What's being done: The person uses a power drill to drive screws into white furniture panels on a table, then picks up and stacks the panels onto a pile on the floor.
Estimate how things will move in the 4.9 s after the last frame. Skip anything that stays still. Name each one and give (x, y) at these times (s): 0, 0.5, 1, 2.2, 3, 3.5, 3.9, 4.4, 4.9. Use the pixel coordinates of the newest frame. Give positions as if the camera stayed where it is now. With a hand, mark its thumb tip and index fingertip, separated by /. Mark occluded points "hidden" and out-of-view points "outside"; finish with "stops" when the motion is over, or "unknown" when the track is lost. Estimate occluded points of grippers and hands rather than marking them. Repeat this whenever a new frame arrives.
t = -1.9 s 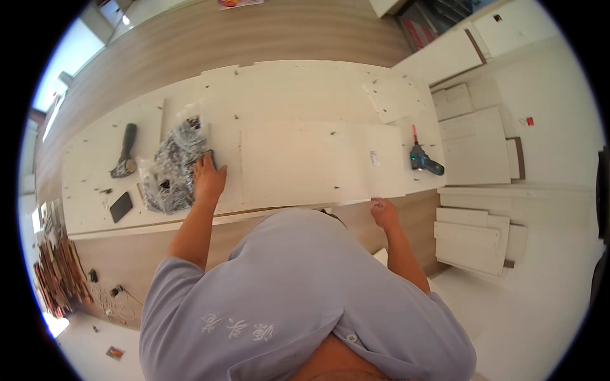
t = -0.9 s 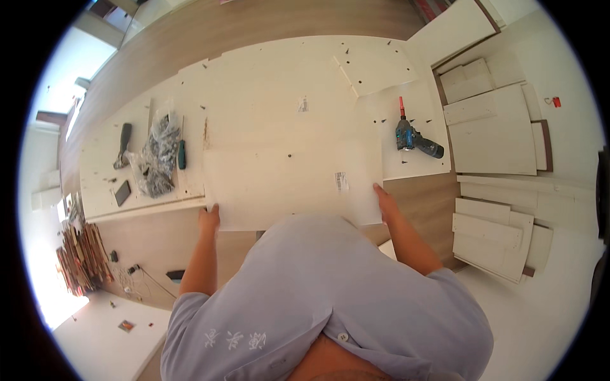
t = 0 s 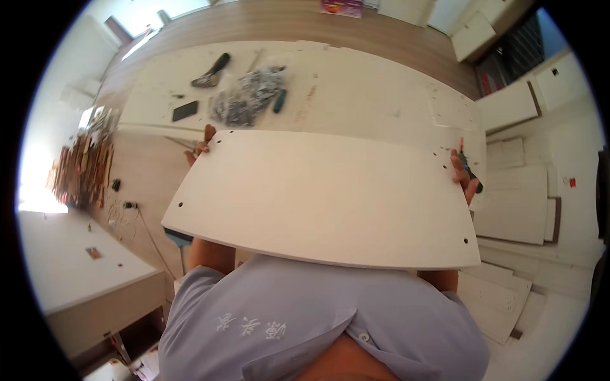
long white furniture panel: (324, 195) (286, 207) (336, 181) (477, 88) (377, 129) (364, 133) (369, 131) (363, 136) (363, 136)
left hand: (187, 152)/(205, 156) (165, 179)/(184, 167) (205, 180)/(217, 173) (531, 48)/outside (306, 116)/(300, 120) (303, 121)/(295, 125) (303, 120)/(292, 120) (283, 71)/(282, 72) (280, 73)/(280, 73)
right hand: (476, 183)/(454, 186) (417, 185)/(407, 176) (442, 198)/(443, 178) (436, 177)/(450, 154) (401, 156)/(398, 150) (387, 160)/(384, 157) (385, 161)/(379, 163) (395, 225)/(391, 227) (395, 253)/(392, 255)

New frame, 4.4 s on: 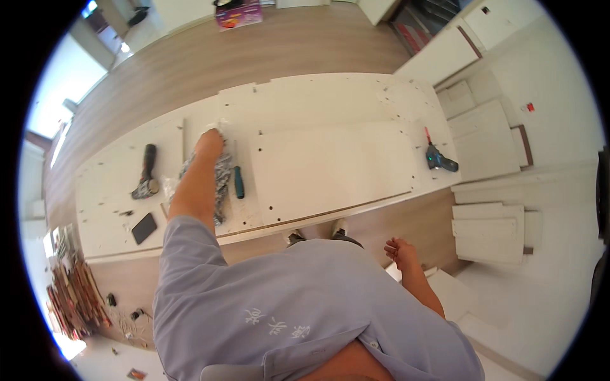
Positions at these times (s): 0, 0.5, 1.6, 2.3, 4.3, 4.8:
blue cordless drill with red bit: (436, 158) (436, 158) (436, 158) (434, 158) (447, 188) (437, 188)
left hand: (218, 136)/(217, 136) (215, 138)/(214, 137) (199, 146)/(197, 139) (198, 153)/(201, 154) (229, 203)/(223, 208) (243, 193)/(244, 206)
right hand: (395, 238)/(391, 239) (405, 258)/(402, 259) (435, 194)/(432, 193) (438, 175)/(439, 156) (445, 200)/(440, 195) (439, 199)/(438, 194)

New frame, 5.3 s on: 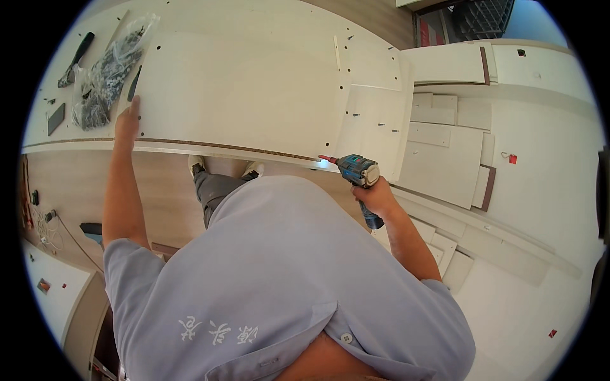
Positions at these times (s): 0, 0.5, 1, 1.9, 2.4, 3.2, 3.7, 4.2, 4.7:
blue cordless drill with red bit: (359, 172) (362, 173) (293, 167) (170, 132) (140, 129) (139, 132) (229, 89) (366, 142) (371, 112)
left hand: (136, 96)/(139, 111) (138, 99)/(140, 116) (141, 116)/(146, 108) (150, 120)/(158, 124) (161, 119)/(168, 126) (161, 119)/(167, 126) (160, 124)/(162, 124) (147, 127)/(148, 130) (133, 124)/(133, 127)
right hand: (354, 190)/(356, 188) (363, 194)/(365, 184) (286, 195)/(292, 171) (180, 162)/(183, 147) (156, 148)/(166, 137) (155, 148)/(163, 134) (233, 127)/(238, 110) (358, 157)/(376, 143) (365, 125)/(378, 118)

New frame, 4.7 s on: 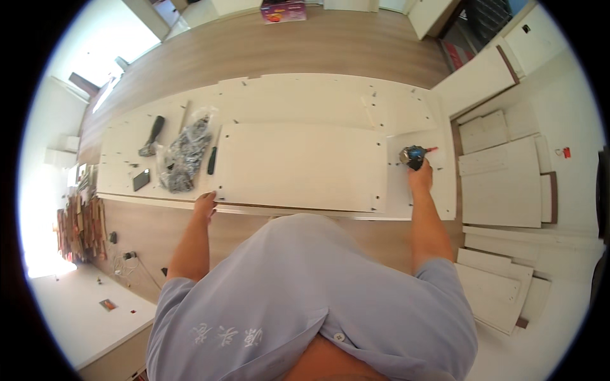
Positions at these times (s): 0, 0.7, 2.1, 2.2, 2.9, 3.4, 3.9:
long white furniture panel: (301, 165) (300, 166) (195, 337) (208, 336) (252, 332) (256, 328) (259, 328)
left hand: (214, 191)/(214, 193) (226, 155)/(228, 160) (187, 351)/(185, 350) (202, 349)/(200, 348) (246, 344)/(246, 346) (251, 340)/(251, 341) (257, 343)/(257, 345)
right hand: (411, 170)/(423, 160) (396, 228)/(400, 223) (308, 213)/(306, 208) (299, 227)/(297, 221) (263, 258)/(260, 249) (260, 260)/(258, 251) (265, 261)/(265, 252)

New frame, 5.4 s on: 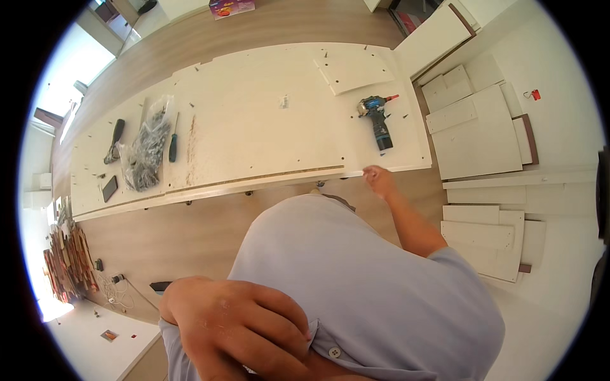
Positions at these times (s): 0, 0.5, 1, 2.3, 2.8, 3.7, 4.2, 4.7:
small white square panel: (353, 71) (353, 71) (353, 75) (144, 175) (99, 221) (87, 203) stops
left hand: outside (301, 154)/(305, 137) (259, 237)/(256, 232) (140, 215)/(145, 209) (106, 230)/(112, 227) (134, 168)/(133, 165) (167, 118)/(171, 111) (171, 131)/(171, 132)
right hand: (368, 176)/(364, 171) (368, 140)/(381, 129) (363, 81)/(380, 66) (297, 153)/(300, 140) (274, 175)/(290, 153) (271, 176)/(290, 156) (266, 181)/(281, 158) (264, 188)/(264, 164)

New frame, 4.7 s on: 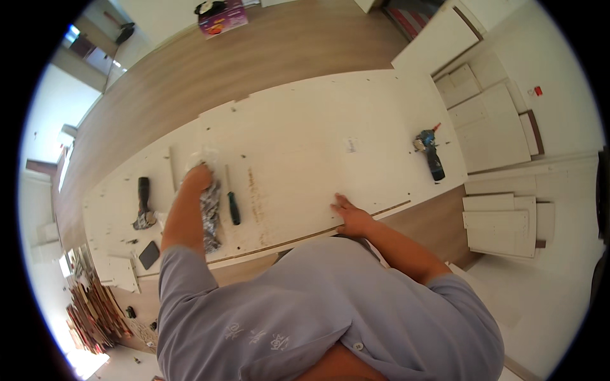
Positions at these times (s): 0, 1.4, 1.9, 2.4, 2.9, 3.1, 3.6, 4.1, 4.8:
blue cordless drill with red bit: (426, 144) (435, 141) (412, 192) (413, 193) (444, 197) (439, 197) (435, 195) (431, 198) (422, 197)
handful of dark screws: hidden (283, 185) (341, 186) (363, 190) hidden hidden hidden hidden (360, 186)
left hand: (207, 180)/(205, 180) (276, 182)/(280, 181) (334, 180)/(341, 182) (360, 186)/(368, 189) (345, 181)/(344, 180) (337, 176)/(332, 166) (332, 195)/(332, 189) (343, 186)/(343, 189) (353, 183)/(361, 183)
right hand: (340, 231)/(333, 207) (432, 160)/(438, 143) (409, 212)/(402, 192) (412, 213)/(404, 199) (440, 213)/(437, 209) (441, 213)/(440, 210) (438, 211)/(439, 205) (440, 210)/(438, 202) (418, 218)/(413, 201)

